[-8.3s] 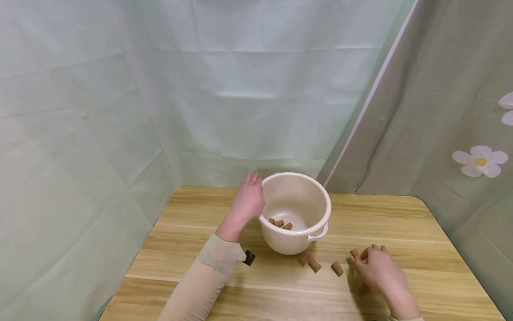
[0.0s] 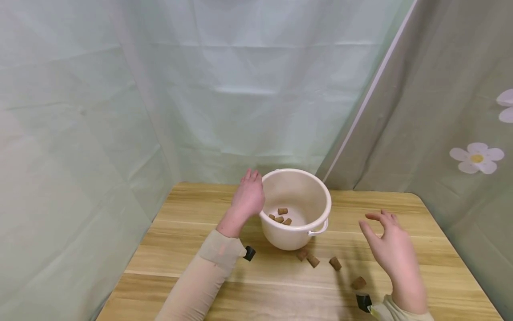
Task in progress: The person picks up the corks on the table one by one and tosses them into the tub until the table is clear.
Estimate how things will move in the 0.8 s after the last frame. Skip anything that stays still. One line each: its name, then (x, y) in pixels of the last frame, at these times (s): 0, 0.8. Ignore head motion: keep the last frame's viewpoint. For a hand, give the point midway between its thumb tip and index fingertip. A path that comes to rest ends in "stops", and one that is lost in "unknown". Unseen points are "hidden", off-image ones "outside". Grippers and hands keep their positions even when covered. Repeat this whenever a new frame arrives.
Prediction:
right hand: (355, 218) (355, 241)

